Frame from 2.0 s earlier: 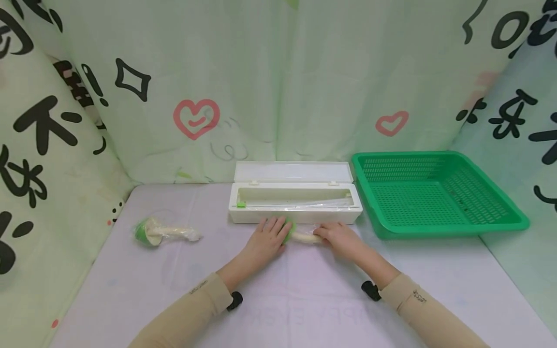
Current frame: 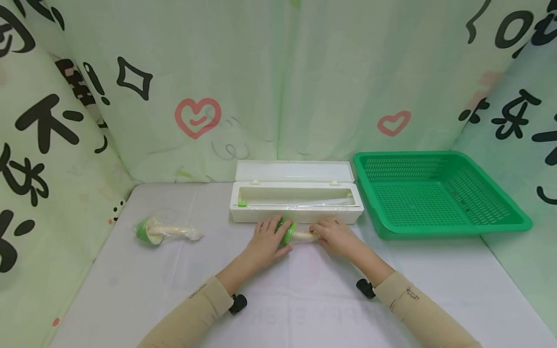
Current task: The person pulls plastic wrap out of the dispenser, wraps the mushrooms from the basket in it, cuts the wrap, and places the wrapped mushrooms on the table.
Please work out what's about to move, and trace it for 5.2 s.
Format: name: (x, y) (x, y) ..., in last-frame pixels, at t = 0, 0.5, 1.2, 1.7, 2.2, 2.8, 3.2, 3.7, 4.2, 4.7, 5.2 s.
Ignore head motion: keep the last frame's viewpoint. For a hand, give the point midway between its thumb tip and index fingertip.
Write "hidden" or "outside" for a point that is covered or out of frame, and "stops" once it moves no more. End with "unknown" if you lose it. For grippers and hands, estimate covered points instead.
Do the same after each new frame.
small green slide cutter: (242, 204) (242, 204) (242, 204) (242, 203) (242, 203) (255, 202) (275, 202) (305, 203) (327, 203) (328, 203) (343, 203)
left hand: (299, 232) (296, 231) (255, 201) (253, 203) stops
right hand: (321, 235) (322, 234) (282, 202) (252, 201) (250, 202) (263, 202) (283, 202) (313, 204) (337, 203) (338, 204) (351, 204)

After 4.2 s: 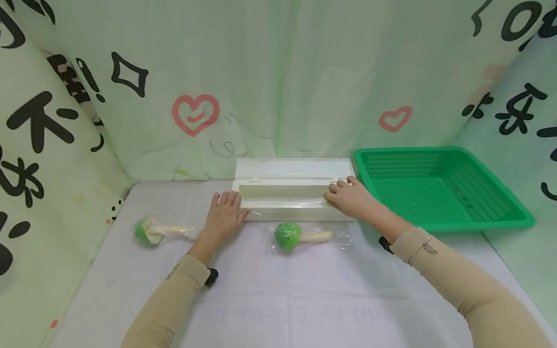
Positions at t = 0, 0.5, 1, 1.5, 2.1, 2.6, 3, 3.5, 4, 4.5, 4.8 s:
green-capped mushroom in plastic wrap: (298, 236) (298, 236) (298, 236) (298, 236) (298, 236) (298, 236) (298, 236) (300, 238) (302, 240) (305, 243) (305, 248)
small green slide cutter: (328, 201) (329, 201) (345, 201) (348, 200) (355, 200) stops
left hand: (252, 203) (252, 203) (251, 203) (251, 202) (251, 202) (251, 201) (251, 201) (255, 209) (258, 218) (263, 241) (263, 255)
right hand: (338, 201) (339, 202) (353, 202) (355, 201) (363, 202) (359, 203) (353, 205) (357, 208) (363, 226) (363, 254) (355, 260)

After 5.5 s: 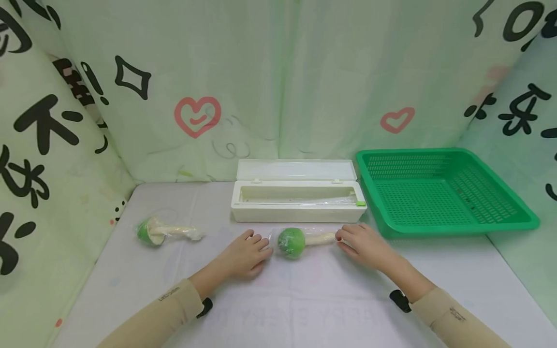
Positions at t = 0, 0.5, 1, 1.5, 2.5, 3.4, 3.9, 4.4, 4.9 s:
left hand: (275, 253) (281, 241) (283, 240) (299, 250) (310, 244) (311, 242) (312, 242) (310, 238) (311, 232)
right hand: (343, 242) (322, 236) (321, 240) (321, 241) (328, 237) (341, 239) (334, 240) (325, 237) (317, 227)

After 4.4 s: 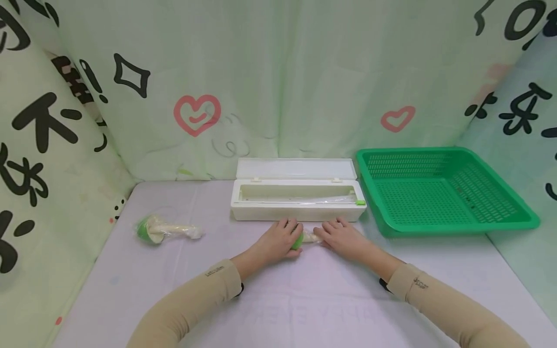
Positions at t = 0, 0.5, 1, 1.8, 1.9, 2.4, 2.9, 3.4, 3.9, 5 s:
green-capped mushroom in plastic wrap: (306, 239) (303, 235) (303, 236) (303, 237) (302, 235) (300, 232) (286, 223) (267, 225) (230, 228) (144, 258)
left hand: (309, 237) (310, 231) (312, 231) (313, 232) (310, 227) (301, 232) (280, 223) (261, 224) (225, 225) (142, 245)
right hand: (325, 236) (317, 226) (315, 228) (312, 230) (312, 229) (313, 225) (311, 217) (302, 218) (270, 223) (192, 255)

